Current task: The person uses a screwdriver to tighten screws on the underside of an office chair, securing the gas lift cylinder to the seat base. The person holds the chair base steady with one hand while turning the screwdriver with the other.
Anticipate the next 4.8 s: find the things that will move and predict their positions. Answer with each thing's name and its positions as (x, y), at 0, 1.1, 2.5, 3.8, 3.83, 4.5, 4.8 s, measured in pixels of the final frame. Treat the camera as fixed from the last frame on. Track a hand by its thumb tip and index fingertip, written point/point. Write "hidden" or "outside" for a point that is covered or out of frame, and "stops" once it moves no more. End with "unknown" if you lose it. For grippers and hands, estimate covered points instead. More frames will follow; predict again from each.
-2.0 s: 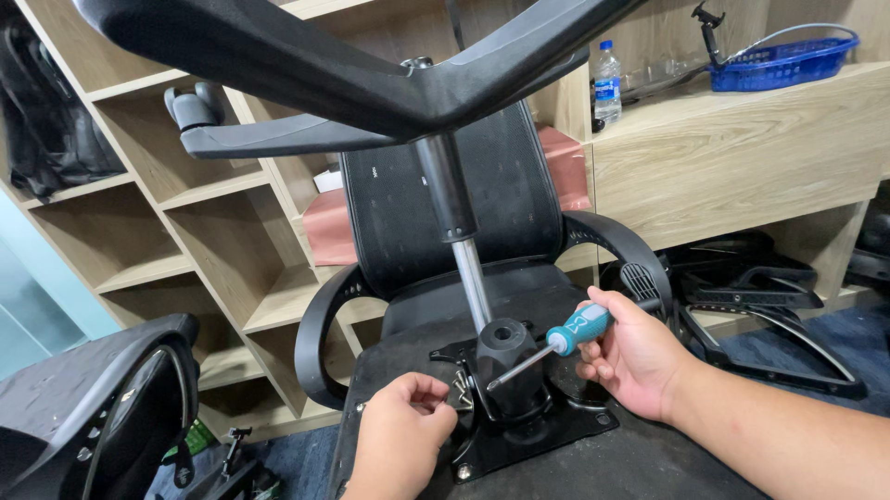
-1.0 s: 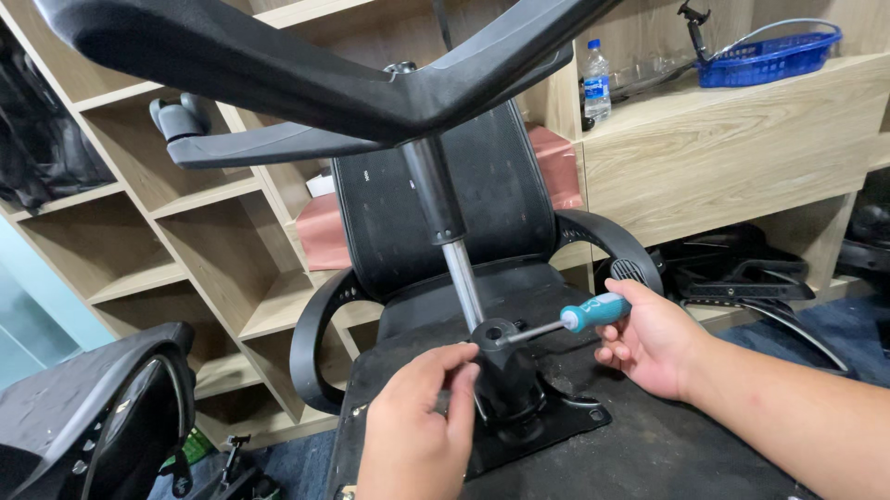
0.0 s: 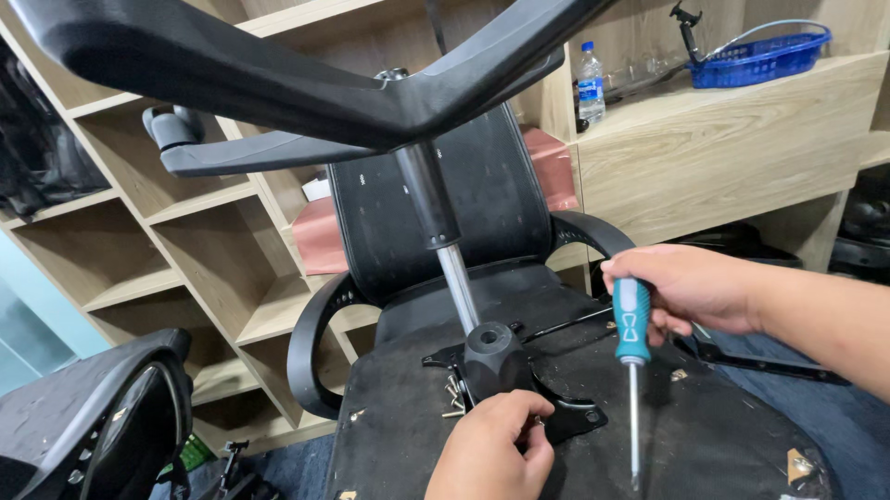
teal-handled screwdriver: (633, 357) (646, 367) (742, 430) (742, 422) (743, 421) (765, 417) (764, 421)
left hand: (538, 434)/(541, 413) (570, 420)/(575, 408) (569, 399)/(536, 336) (567, 410)/(559, 362) (567, 410)/(561, 363) (573, 411)/(574, 376) (576, 415)/(581, 377)
right hand: (610, 263)/(620, 295) (619, 290)/(638, 323) (611, 378)/(592, 401) (611, 371)/(593, 394) (612, 371)/(594, 395) (640, 382)/(604, 402) (639, 384)/(598, 406)

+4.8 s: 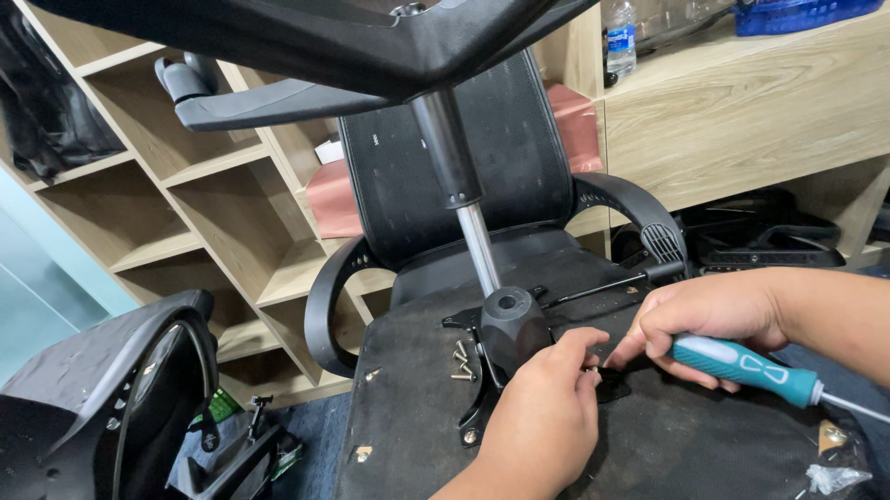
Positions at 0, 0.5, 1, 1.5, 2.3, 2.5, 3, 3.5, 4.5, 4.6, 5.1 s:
teal-handled screwdriver: (795, 387) (765, 400) (746, 391) (676, 374) (686, 381) (686, 384) (685, 384) (684, 386) (678, 379) (669, 370) (536, 311)
small metal screw: (594, 369) (585, 368) hidden hidden (412, 353) (419, 363) (449, 432) (406, 360) (365, 385) (370, 403) hidden
left hand: (594, 378)/(600, 340) (586, 374)/(590, 347) (592, 380)/(599, 349) (458, 274)/(449, 252) (397, 346)/(395, 342) (401, 351)/(404, 353) (427, 415)/(422, 393) (395, 356)/(383, 338) (354, 384)/(362, 337) (360, 393)/(371, 347) (326, 394)/(324, 364)
right hand: (661, 348)/(616, 371) (628, 334)/(615, 363) (619, 323)/(605, 353) (611, 293)/(601, 321) (600, 301)/(593, 328) (601, 300)/(594, 328) (603, 301)/(596, 328) (601, 301)/(596, 330) (594, 283)/(602, 309) (599, 271)/(605, 298) (564, 229)/(578, 238)

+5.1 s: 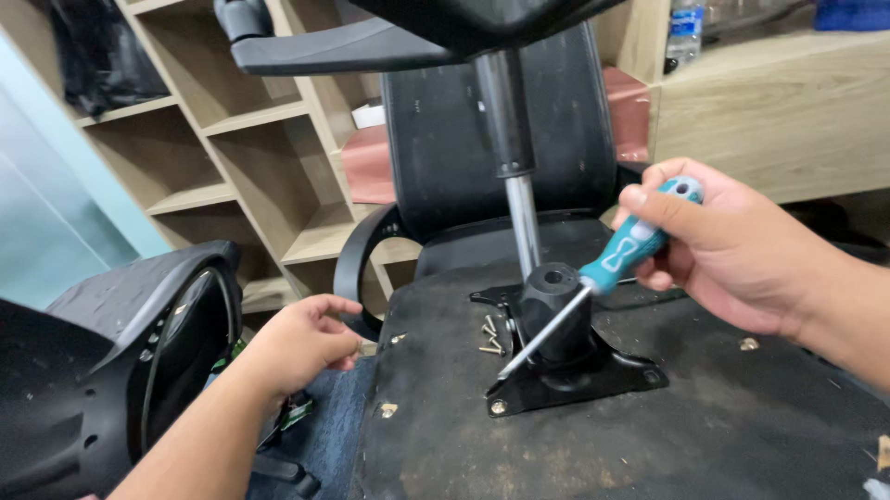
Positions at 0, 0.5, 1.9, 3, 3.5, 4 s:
teal-handled screwdriver: (595, 281) (398, 308) (360, 330) (601, 182) (652, 218) (618, 242)
small metal screw: hidden hidden hidden (401, 366) (461, 338) (469, 331)
left hand: (362, 341)/(360, 312) (338, 370)/(338, 333) (350, 368)/(356, 331) (393, 365)/(407, 332) (452, 334)/(459, 308) (461, 324)/(452, 300)
right hand: (641, 195)/(653, 207) (418, 262)/(413, 232) (329, 297)/(348, 256) (658, 95)/(656, 104) (702, 159)/(703, 174) (667, 196)/(673, 200)

